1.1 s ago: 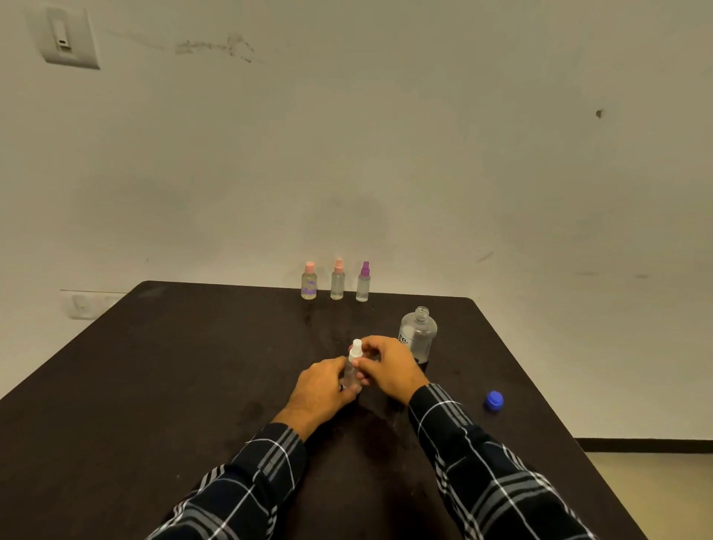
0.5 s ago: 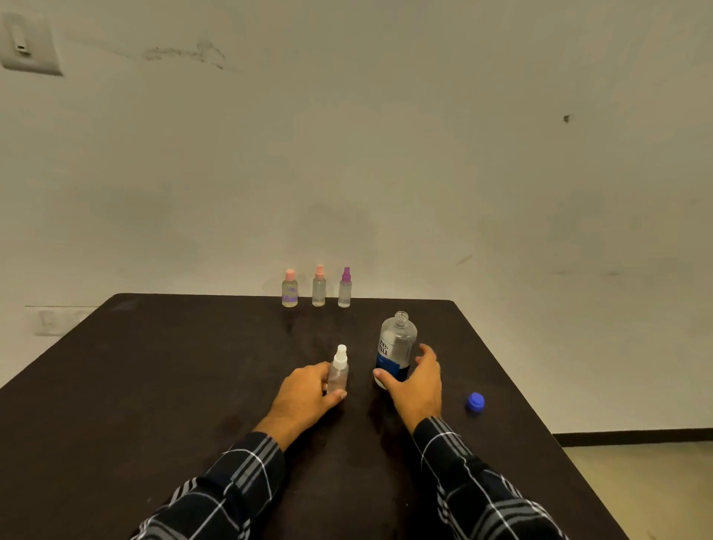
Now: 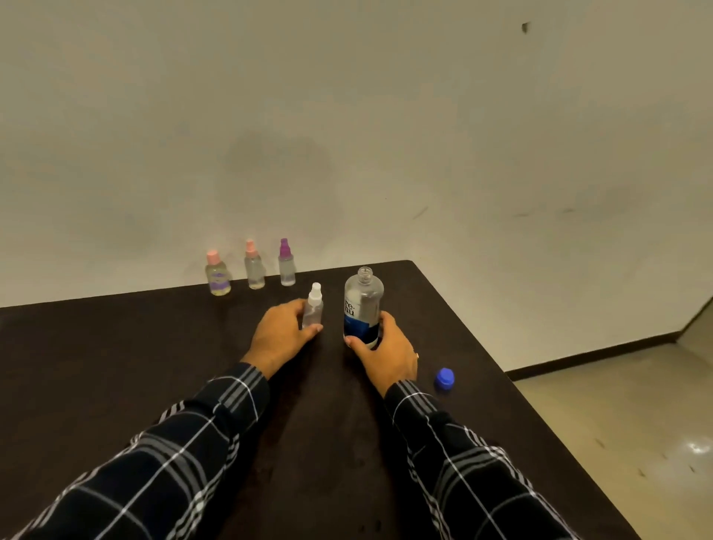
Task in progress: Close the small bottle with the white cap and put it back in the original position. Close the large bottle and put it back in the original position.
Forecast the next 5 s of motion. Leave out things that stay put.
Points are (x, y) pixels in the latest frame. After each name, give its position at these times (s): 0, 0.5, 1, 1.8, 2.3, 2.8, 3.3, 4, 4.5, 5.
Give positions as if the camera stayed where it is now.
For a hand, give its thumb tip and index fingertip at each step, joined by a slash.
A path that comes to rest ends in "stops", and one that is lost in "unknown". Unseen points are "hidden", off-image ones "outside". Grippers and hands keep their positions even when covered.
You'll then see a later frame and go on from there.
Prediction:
small clear spray bottle with white cap: (313, 308) (313, 267) stops
large clear bottle with blue label: (362, 308) (362, 305) (363, 306) (350, 335) (348, 343) (350, 347) stops
blue bottle cap: (444, 379) (444, 379) (444, 379) (433, 361) (426, 350) (352, 303) (351, 300) (351, 296) (353, 301) (353, 302)
left hand: (321, 325)/(311, 303) (324, 283)/(311, 275) (320, 276)/(306, 266) (365, 348)/(346, 312) (364, 358)/(340, 321) (365, 362)/(342, 325) stops
right hand: (345, 337)/(373, 314) (346, 333)/(373, 313) (346, 333)/(373, 313) (375, 376)/(374, 345) (418, 360)/(422, 341) (363, 304)/(343, 292) (329, 299)/(365, 292) (338, 301)/(360, 292) (341, 309)/(353, 299) (339, 313)/(356, 303)

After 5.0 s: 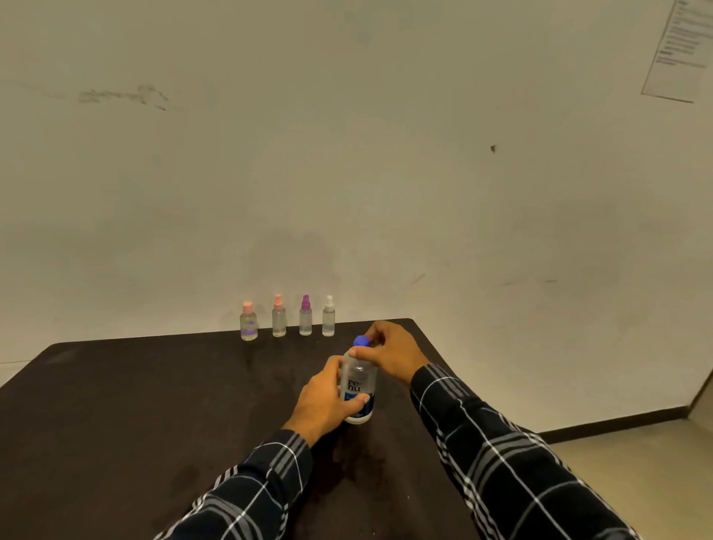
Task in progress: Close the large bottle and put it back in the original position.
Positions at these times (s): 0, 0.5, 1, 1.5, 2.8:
large clear bottle with blue label: (359, 384) (358, 384) (358, 385) (359, 384) (367, 342)
blue bottle cap: (362, 344) (362, 345) (361, 346) (361, 345) (370, 311)
left hand: (369, 397)/(353, 365) (368, 398)/(352, 365) (369, 400)/(353, 367) (369, 399)/(354, 367) (256, 339)/(246, 329)
right hand: (351, 352)/(364, 345) (346, 355)/(369, 344) (356, 341)/(355, 336) (366, 319)/(362, 324) (359, 348)/(372, 323)

